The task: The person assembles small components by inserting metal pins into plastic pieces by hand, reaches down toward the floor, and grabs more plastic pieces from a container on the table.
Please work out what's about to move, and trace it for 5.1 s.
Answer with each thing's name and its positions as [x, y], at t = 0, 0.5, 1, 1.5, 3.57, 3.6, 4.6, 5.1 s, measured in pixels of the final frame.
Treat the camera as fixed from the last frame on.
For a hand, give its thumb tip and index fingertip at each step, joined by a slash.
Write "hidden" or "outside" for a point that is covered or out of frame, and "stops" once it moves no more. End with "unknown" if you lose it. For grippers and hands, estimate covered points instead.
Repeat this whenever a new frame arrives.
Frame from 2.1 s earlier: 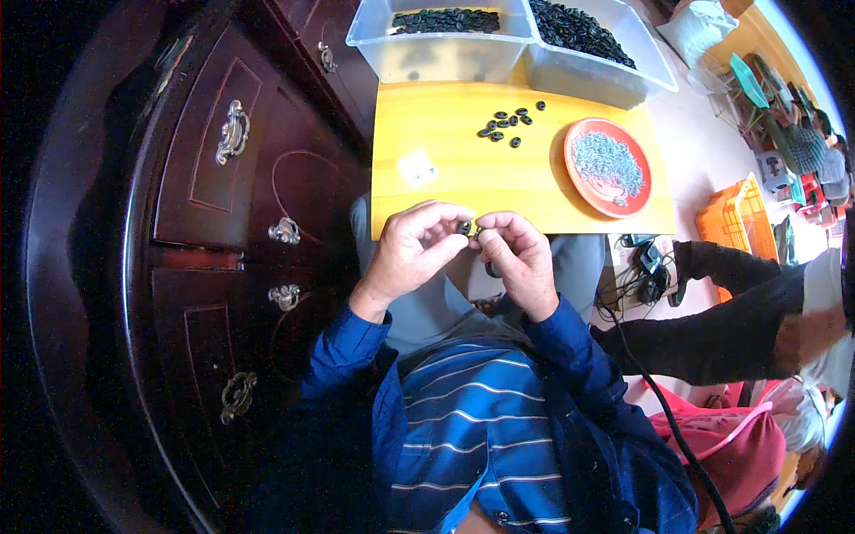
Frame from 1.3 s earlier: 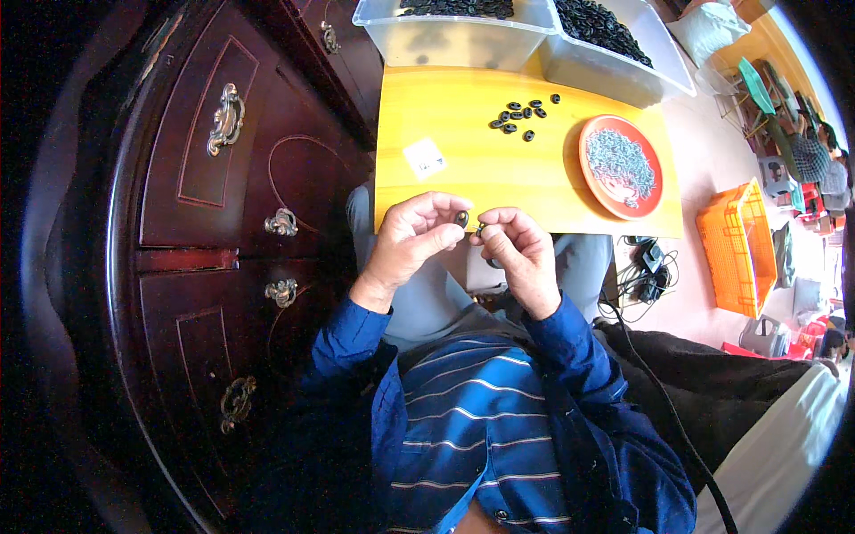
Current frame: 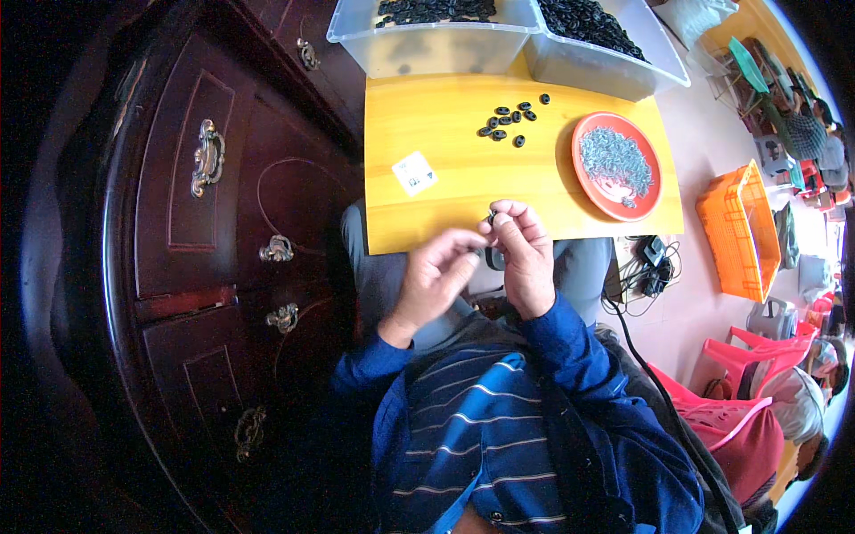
small black plastic insert: [492, 219] [475, 233] [474, 232] [469, 233] hidden hidden hidden hidden
left hand: [477, 259]/[484, 244] [457, 239]/[460, 216] [462, 238]/[465, 216] [462, 242]/[467, 219] [460, 237]/[456, 235] [462, 237]/[457, 236] [464, 228]/[458, 238] [461, 227]/[456, 238]
right hand: [503, 216]/[497, 207] [482, 233]/[478, 222] [482, 232]/[477, 224] [477, 236]/[473, 225] [477, 219]/[470, 223] [476, 219]/[470, 223] stops

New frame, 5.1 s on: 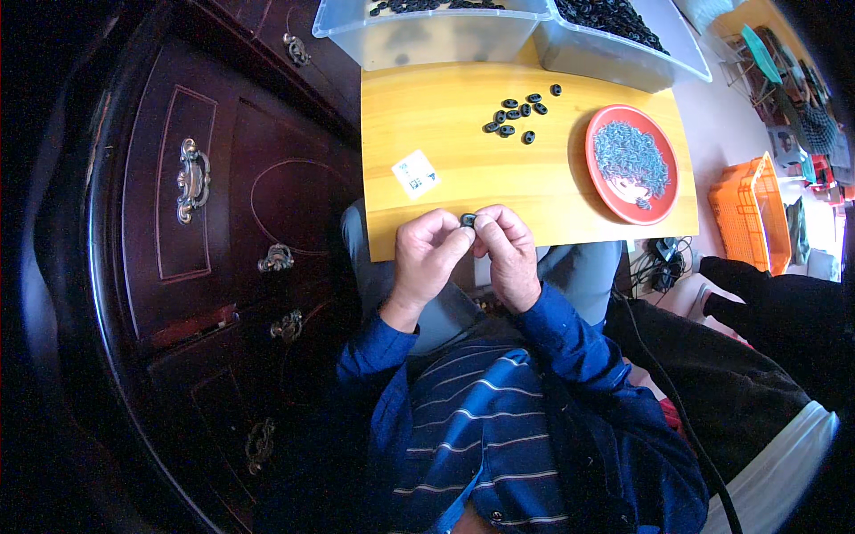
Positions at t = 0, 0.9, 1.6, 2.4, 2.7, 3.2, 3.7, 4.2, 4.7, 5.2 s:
left hand: [466, 231]/[461, 244] [468, 229]/[465, 240] [470, 231]/[464, 241] [469, 231]/[462, 241] [467, 235]/[458, 207] [467, 236]/[465, 215] stops

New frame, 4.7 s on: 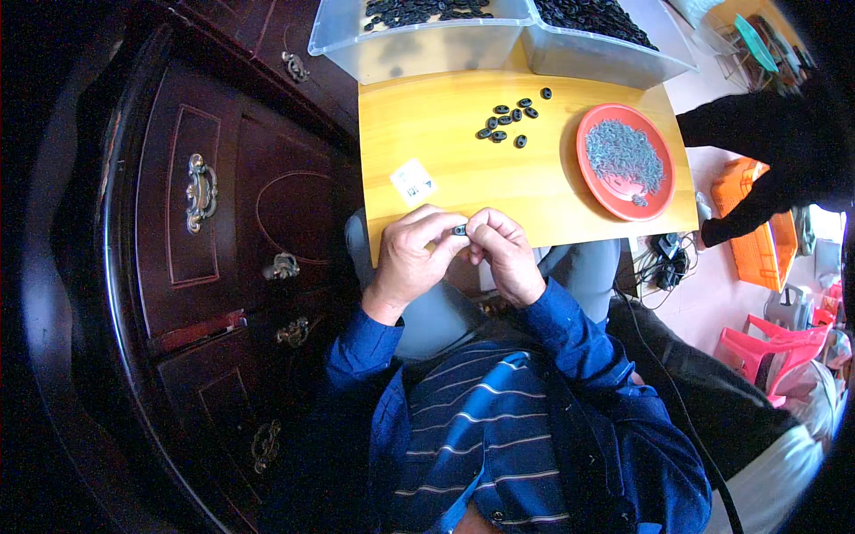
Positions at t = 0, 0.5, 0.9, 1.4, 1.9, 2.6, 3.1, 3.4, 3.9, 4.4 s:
black oval plastic shell: [458, 231] [453, 224] [408, 80] hidden hidden hidden hidden hidden hidden hidden
left hand: [461, 236]/[462, 222] [456, 232]/[457, 222] [400, 91]/[407, 64] [600, 191]/[605, 185] [614, 184]/[614, 181] [519, 190]/[517, 187] [450, 190]/[449, 191] [338, 133]/[344, 127] [387, 145]/[392, 142] [466, 221]/[462, 220]
right hand: [473, 223]/[469, 234] [467, 224]/[461, 233] [486, 213]/[478, 216] [463, 303]/[470, 304] [472, 292]/[485, 301] [520, 202]/[505, 213] [496, 192]/[489, 193] [499, 196]/[492, 196] [495, 194]/[487, 196] [480, 215]/[468, 228]

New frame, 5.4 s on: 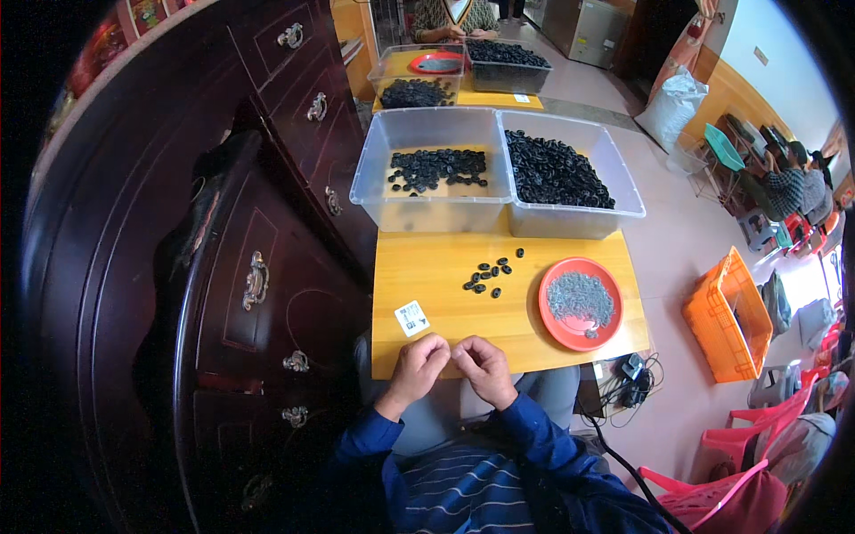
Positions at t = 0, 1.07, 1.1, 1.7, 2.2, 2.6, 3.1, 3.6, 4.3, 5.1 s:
left hand: [446, 349]/[443, 355] [436, 339]/[438, 341] [435, 339]/[438, 341] [437, 341]/[437, 344] [440, 343]/[440, 345] [438, 342]/[438, 345] [438, 344]/[439, 346] [425, 333]/[428, 333] [434, 334]/[436, 334] [434, 334]/[436, 335]
right hand: [456, 352]/[456, 354] [570, 310]/[574, 308] [566, 307]/[569, 305] [484, 290]/[487, 285] [469, 300]/[474, 290] [471, 294]/[477, 291] [469, 297]/[479, 295] [460, 314]/[461, 316] [449, 333]/[448, 327] [449, 333]/[448, 329]

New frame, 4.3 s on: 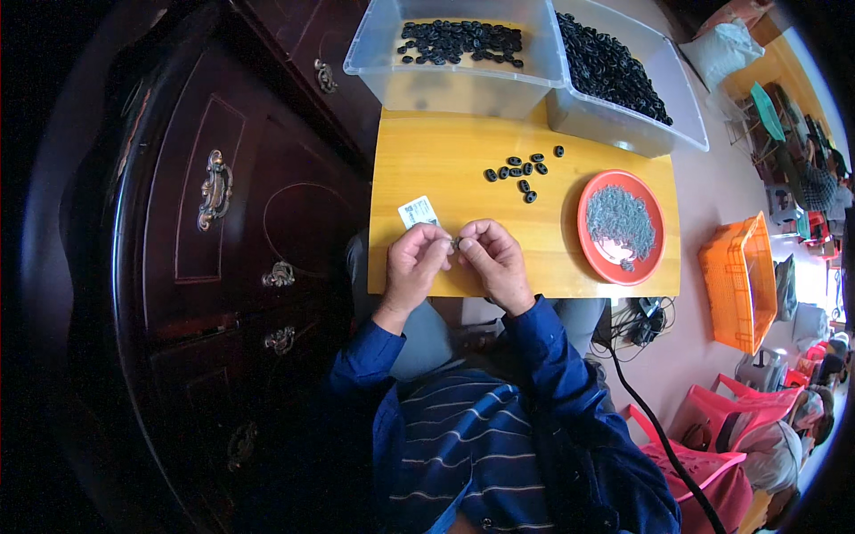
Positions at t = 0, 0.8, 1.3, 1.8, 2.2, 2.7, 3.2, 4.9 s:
black oval plastic shell: [530, 196] [530, 196] [530, 196] [530, 196] [511, 213] [486, 235] [523, 275] [481, 242]
small black plastic insert: [457, 244] [456, 244] [457, 247] [526, 244] [527, 241] [514, 239] [528, 226] [494, 244]
left hand: [445, 242]/[447, 241] [445, 242]/[447, 243] [450, 247]/[451, 245] [511, 217]/[520, 201] [526, 210]/[531, 200] [479, 235]/[489, 223] [514, 282]/[520, 267] [479, 252]/[482, 229]
right hand: [464, 243]/[463, 235] [463, 243]/[463, 236] [464, 245]/[463, 241] [532, 244]/[535, 237] [534, 241]/[538, 234] [521, 238]/[524, 232] [536, 227]/[537, 221] [500, 242]/[500, 236]

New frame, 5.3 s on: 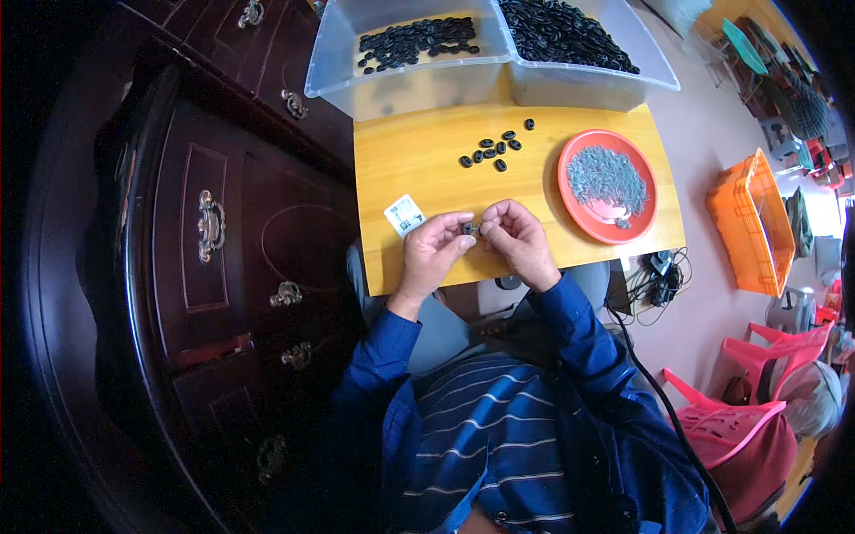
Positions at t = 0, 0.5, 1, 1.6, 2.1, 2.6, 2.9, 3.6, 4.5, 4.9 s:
right hand: [484, 226]/[486, 221] [485, 228]/[486, 222] [484, 231]/[484, 224] [478, 234]/[476, 238] [475, 228]/[473, 234] stops

